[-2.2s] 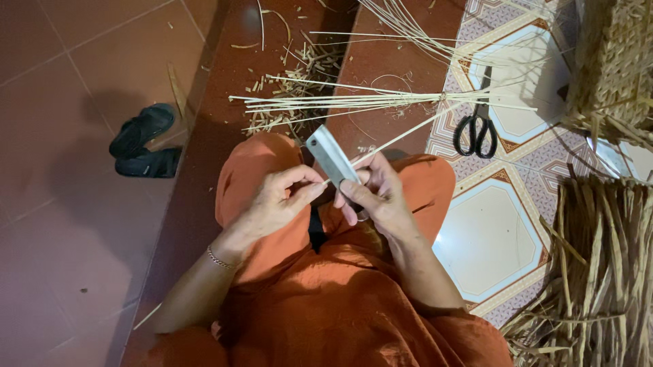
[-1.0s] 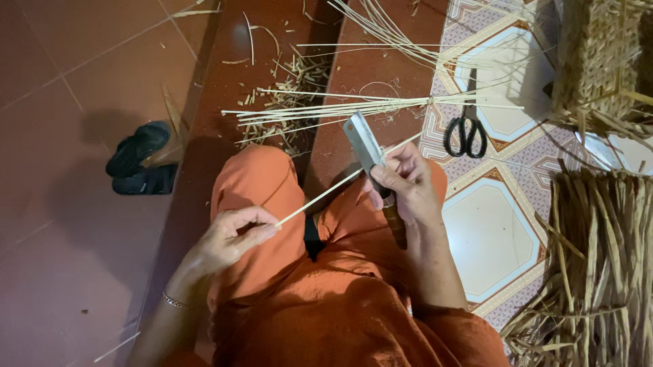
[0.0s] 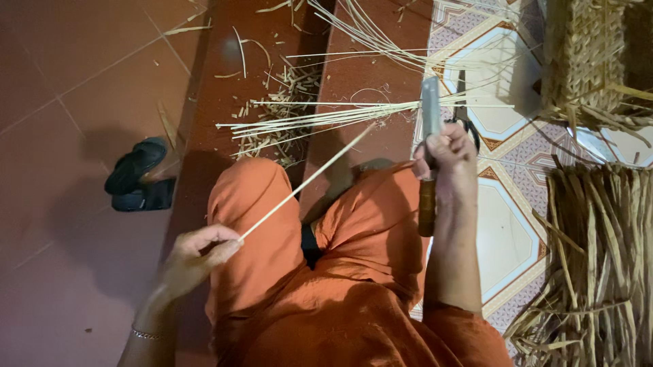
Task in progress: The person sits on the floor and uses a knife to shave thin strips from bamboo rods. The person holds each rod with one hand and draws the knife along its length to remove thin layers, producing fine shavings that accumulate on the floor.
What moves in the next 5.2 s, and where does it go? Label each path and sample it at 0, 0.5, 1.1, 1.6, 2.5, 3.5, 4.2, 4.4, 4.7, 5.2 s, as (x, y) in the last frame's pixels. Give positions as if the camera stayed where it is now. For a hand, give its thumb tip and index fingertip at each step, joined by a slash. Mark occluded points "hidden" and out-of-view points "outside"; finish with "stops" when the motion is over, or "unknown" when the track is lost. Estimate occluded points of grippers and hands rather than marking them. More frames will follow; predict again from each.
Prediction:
knife with wooden handle: (430, 158) (336, 202) (337, 199) (358, 186) (386, 171) (388, 186) (373, 170) (323, 208) (330, 193) (376, 168)
thin bamboo strip: (241, 240) (287, 196) (292, 207) (278, 220) (256, 239) (243, 213) (345, 159) (353, 151) (355, 152) (299, 188)
left hand: (238, 243)/(243, 241) (278, 203)/(285, 201) (288, 214)/(291, 209) (269, 229)/(273, 224) (251, 244)/(252, 239) (254, 208)/(261, 203) (263, 212)/(268, 208) (280, 206)/(287, 203) (275, 211)/(282, 211) (234, 228)/(242, 231)
right hand: (426, 136)/(431, 132) (332, 192)/(326, 169) (332, 192)/(329, 182) (354, 174)/(358, 164) (383, 159)/(386, 153) (385, 175)/(377, 145) (367, 158)/(362, 140) (317, 195)/(311, 179) (325, 184)/(320, 176) (375, 149)/(375, 147)

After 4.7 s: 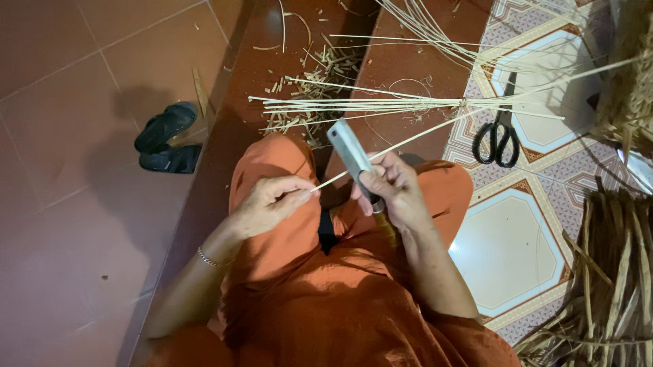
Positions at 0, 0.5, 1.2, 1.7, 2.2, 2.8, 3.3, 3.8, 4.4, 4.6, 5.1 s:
knife with wooden handle: (367, 185) (419, 165) (400, 143) (428, 135) (434, 135) (432, 132) (401, 133) (400, 132) (410, 138) (422, 139) (436, 131)
thin bamboo strip: (400, 145) (337, 175) (373, 62) (414, 42) hidden hidden hidden hidden hidden hidden hidden
long flat bamboo strip: hidden hidden hidden hidden hidden hidden hidden (391, 98) (381, 92) (389, 87) (369, 89)
tied bundle of bamboo strips: (401, 104) (401, 104) (401, 104) (401, 104) (401, 104) (401, 104) (401, 104) (401, 104) (401, 116) (416, 112) (447, 103)
left hand: (309, 195)/(315, 196) (267, 206)/(275, 210) (367, 60)/(368, 58) (407, 40)/(408, 37) (390, 75)/(391, 72) (348, 97)/(357, 90) (354, 94)/(360, 89) (332, 82)/(334, 80) (325, 82)/(324, 87) (335, 79)/(334, 79) (318, 81)/(317, 81)
right hand: (364, 174)/(360, 165) (422, 145)/(422, 143) (417, 117)/(415, 118) (447, 112)/(444, 102) (452, 114)/(451, 112) (449, 111)/(446, 112) (414, 105)/(409, 99) (413, 105)/(406, 102) (430, 114)/(423, 110) (443, 116)/(439, 115) (459, 107)/(461, 103)

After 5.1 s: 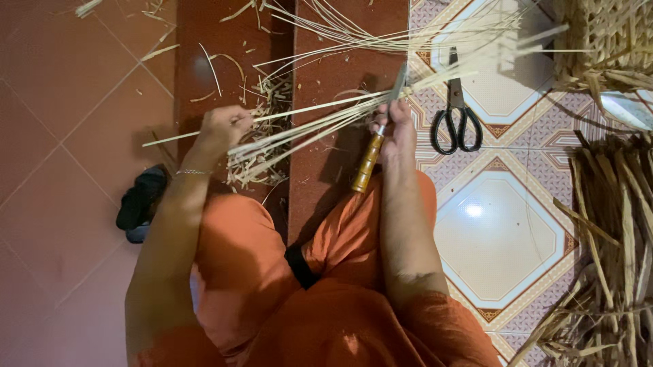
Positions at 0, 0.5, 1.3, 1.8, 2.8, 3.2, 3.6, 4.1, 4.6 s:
knife with wooden handle: (381, 129) (398, 124) (302, 177) (302, 148) (257, 218) (254, 219) (271, 201) (270, 204) (274, 192)
long flat bamboo strip: (301, 110) (200, 142) (234, 99) (292, 91) (297, 104) (289, 108) (290, 117) (292, 122) (290, 129)
tied bundle of bamboo strips: (372, 105) (386, 105) (267, 143) stops
left hand: (247, 119)/(248, 119) (144, 161)/(141, 158) (173, 160)/(175, 154) (181, 205)/(188, 198) (222, 233)/(225, 226) (210, 248)/(214, 237) (209, 250)/(212, 244) (199, 257)/(203, 251) (185, 272)/(189, 265)
right hand: (394, 101)/(395, 95) (417, 94)/(414, 94) (292, 142)/(274, 115) (290, 117)/(281, 98) (250, 205)/(245, 199) (247, 205)/(245, 200) (261, 184)/(259, 181) (261, 186)/(261, 182) (267, 174)/(268, 171)

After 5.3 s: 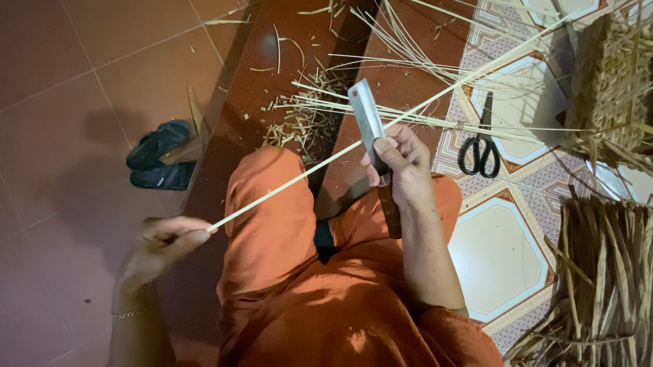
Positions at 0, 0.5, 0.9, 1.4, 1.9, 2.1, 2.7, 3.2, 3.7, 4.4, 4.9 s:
knife with wooden handle: (377, 159) (392, 150) (366, 160) (336, 177) (359, 167) (361, 164) (381, 153) (360, 198) (369, 193) (348, 184) (367, 173)
long flat bamboo strip: (383, 128) (362, 137) (371, 128) (320, 163) (287, 182) (269, 193) (216, 221) (208, 199) (227, 125) (208, 139) (337, 138)
left hand: (202, 237)/(208, 232) (173, 238)/(178, 233) (218, 215)/(225, 197) (296, 180)/(296, 178) (256, 203)/(259, 200) (236, 213)/(240, 210) (190, 240)/(194, 234) (191, 212)/(192, 207) (206, 148)/(204, 147) (221, 132)/(226, 134) (281, 186)/(284, 181)
right hand: (381, 139)/(381, 139) (395, 129)/(396, 127) (367, 139)/(367, 137) (336, 163)/(335, 161) (360, 146)/(359, 145) (365, 143)/(364, 139) (386, 127)/(382, 123) (360, 149)/(349, 146) (384, 144)/(360, 128) (343, 166)/(331, 132) (364, 150)/(354, 136)

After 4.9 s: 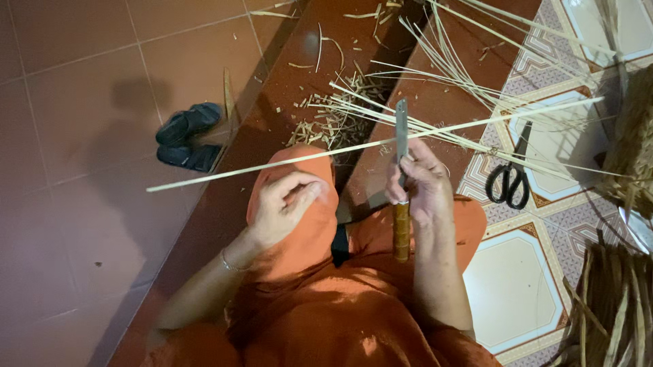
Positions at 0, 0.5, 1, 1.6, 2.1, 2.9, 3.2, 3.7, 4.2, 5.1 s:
knife with wooden handle: (402, 181) (394, 192) (376, 192) (412, 182) (368, 197) (409, 185) (448, 177) (358, 212) (393, 198) (383, 208)
long flat bamboo strip: (377, 143) (401, 148) (404, 155) (367, 168) (341, 181) (298, 199) (278, 196) (279, 194) (265, 198) (260, 186)
left hand: (316, 182)/(320, 177) (320, 179)/(320, 174) (324, 188)/(325, 184) (286, 197)/(286, 195) (316, 197)/(317, 187) (288, 204)/(292, 203) (274, 198)/(277, 196) (309, 185)/(311, 179) (297, 185)/(299, 181) (341, 176)/(345, 168)
right hand: (403, 159)/(395, 144) (390, 172)/(387, 151) (374, 179)/(370, 169) (413, 165)/(415, 158) (364, 185)/(365, 177) (412, 170)/(414, 164) (454, 153)/(453, 147) (350, 200)/(351, 165) (391, 175)/(393, 146) (386, 191)/(388, 154)

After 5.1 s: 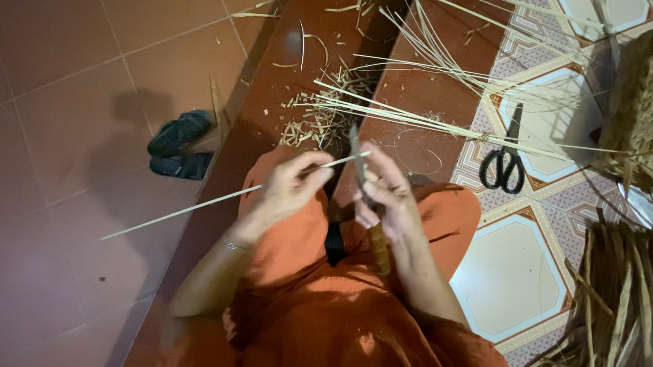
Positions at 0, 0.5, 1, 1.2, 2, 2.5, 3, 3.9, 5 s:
knife with wooden handle: (368, 201) (372, 231) (378, 237) (389, 225) (400, 224) (399, 226) (394, 225) (388, 226) (397, 225)
long flat bamboo strip: (243, 192) (251, 168) (246, 145) (254, 142) (272, 153) (274, 158) (277, 162) (270, 165) (264, 183)
left hand: (323, 173)/(327, 164) (342, 166)/(345, 160) (357, 172)/(357, 168) (363, 175)/(362, 172) (383, 191)/(377, 184) (381, 192)/(375, 185) (378, 196)/(371, 192) (375, 201)/(365, 198) (365, 204)/(365, 202)
right hand: (369, 183)/(368, 145) (378, 212)/(373, 169) (396, 214)/(372, 212) (412, 201)/(375, 212) (426, 211)/(386, 181) (425, 219)/(384, 186) (418, 220)/(380, 191) (410, 223)/(374, 199) (422, 221)/(370, 198)

